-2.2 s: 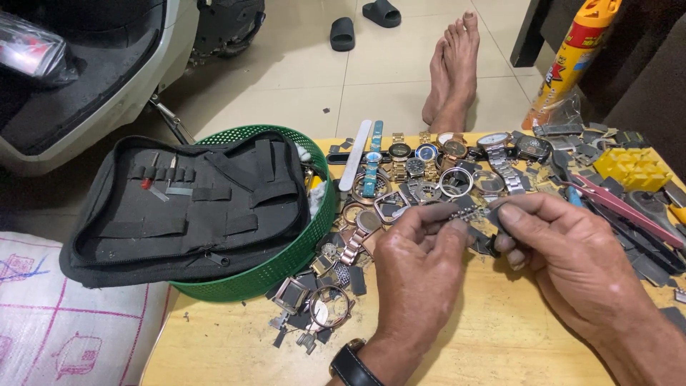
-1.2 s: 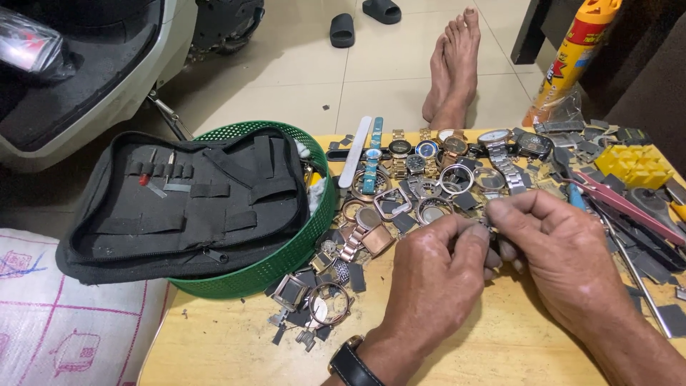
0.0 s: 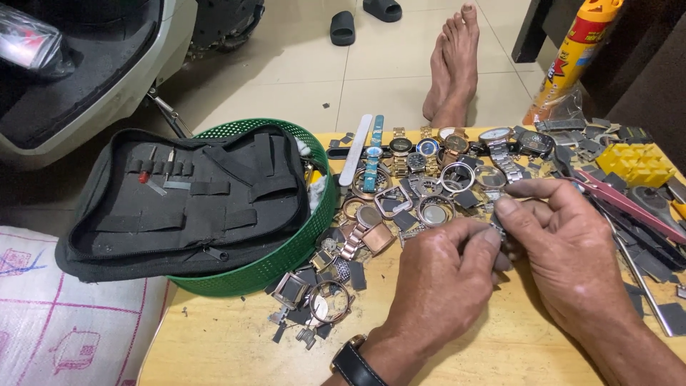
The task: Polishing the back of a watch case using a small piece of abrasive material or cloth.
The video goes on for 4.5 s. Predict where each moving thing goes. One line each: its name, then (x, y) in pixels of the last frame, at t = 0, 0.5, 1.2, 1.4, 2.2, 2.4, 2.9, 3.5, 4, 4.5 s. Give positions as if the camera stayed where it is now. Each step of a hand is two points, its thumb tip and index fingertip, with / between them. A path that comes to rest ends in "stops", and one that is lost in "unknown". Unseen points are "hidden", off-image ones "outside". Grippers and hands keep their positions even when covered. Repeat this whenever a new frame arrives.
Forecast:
silver watch with metal link band: (498, 229) (497, 235) (496, 231) (479, 227) hidden hidden hidden (498, 236) (500, 236) (505, 231)
small dark sandpaper piece: (497, 218) (495, 217) (491, 217) (483, 215) (492, 210) (492, 209) hidden hidden hidden hidden
left hand: (492, 243)/(505, 250) (481, 244)/(498, 259) (515, 255)/(508, 258) (494, 243)/(498, 239) (489, 239)/(494, 236) (487, 237)/(493, 238) (487, 235)/(495, 239) (491, 243)/(497, 245) (495, 243)/(502, 247) (499, 244)/(508, 251)
right hand: (509, 210)/(510, 191) (505, 215)/(511, 198) (504, 205)/(499, 225) (499, 219)/(482, 220) (502, 220)/(493, 220) (500, 222)/(489, 217) (498, 219)/(489, 204) (503, 215)/(499, 201) (505, 217)/(502, 198) (513, 209)/(512, 195)

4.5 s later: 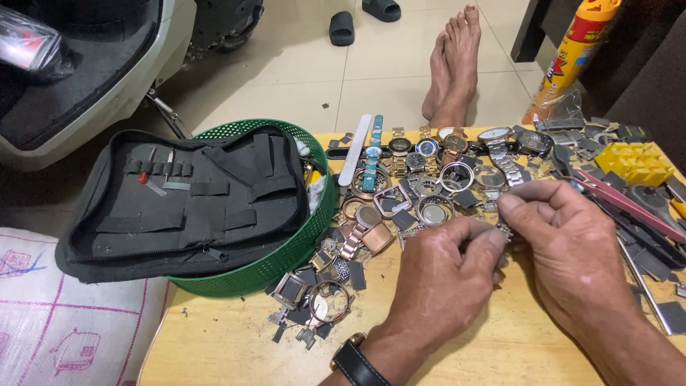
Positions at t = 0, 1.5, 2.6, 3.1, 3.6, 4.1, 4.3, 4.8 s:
silver watch with metal link band: (504, 229) (491, 227) (488, 219) (488, 236) (480, 217) (488, 240) (484, 216) (492, 213)
small dark sandpaper piece: hidden hidden (506, 219) (498, 219) (490, 218) (482, 218) hidden hidden
left hand: (498, 243)/(506, 250) (485, 238)/(493, 239) (476, 237)/(486, 238) (480, 226)/(486, 235) (479, 230)/(489, 226) (473, 216)/(486, 243) (491, 236)/(493, 216) (492, 243)/(483, 202)
right hand: (512, 207)/(511, 194) (501, 214)/(506, 187) (517, 202)/(512, 198) (497, 221)/(491, 211) (498, 218)/(490, 204) (495, 223)/(489, 211) (499, 230)/(486, 200) (502, 217)/(491, 195)

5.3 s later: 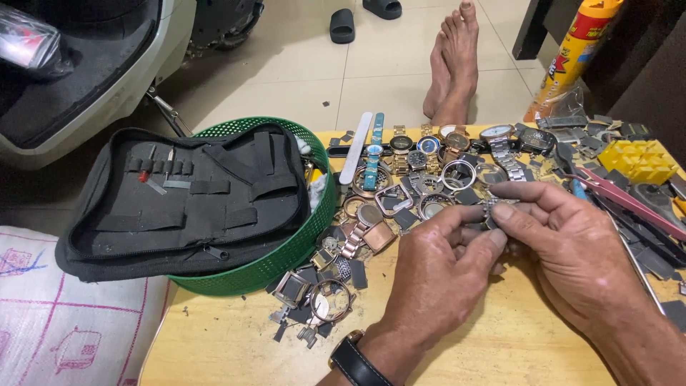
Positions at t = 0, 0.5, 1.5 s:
silver watch with metal link band: (490, 213) (484, 226) (480, 214)
left hand: (496, 243)/(491, 216) (499, 241)/(505, 231) (479, 235)/(468, 195)
right hand: (507, 212)/(495, 189) (499, 204)/(492, 215) (490, 216)/(484, 196)

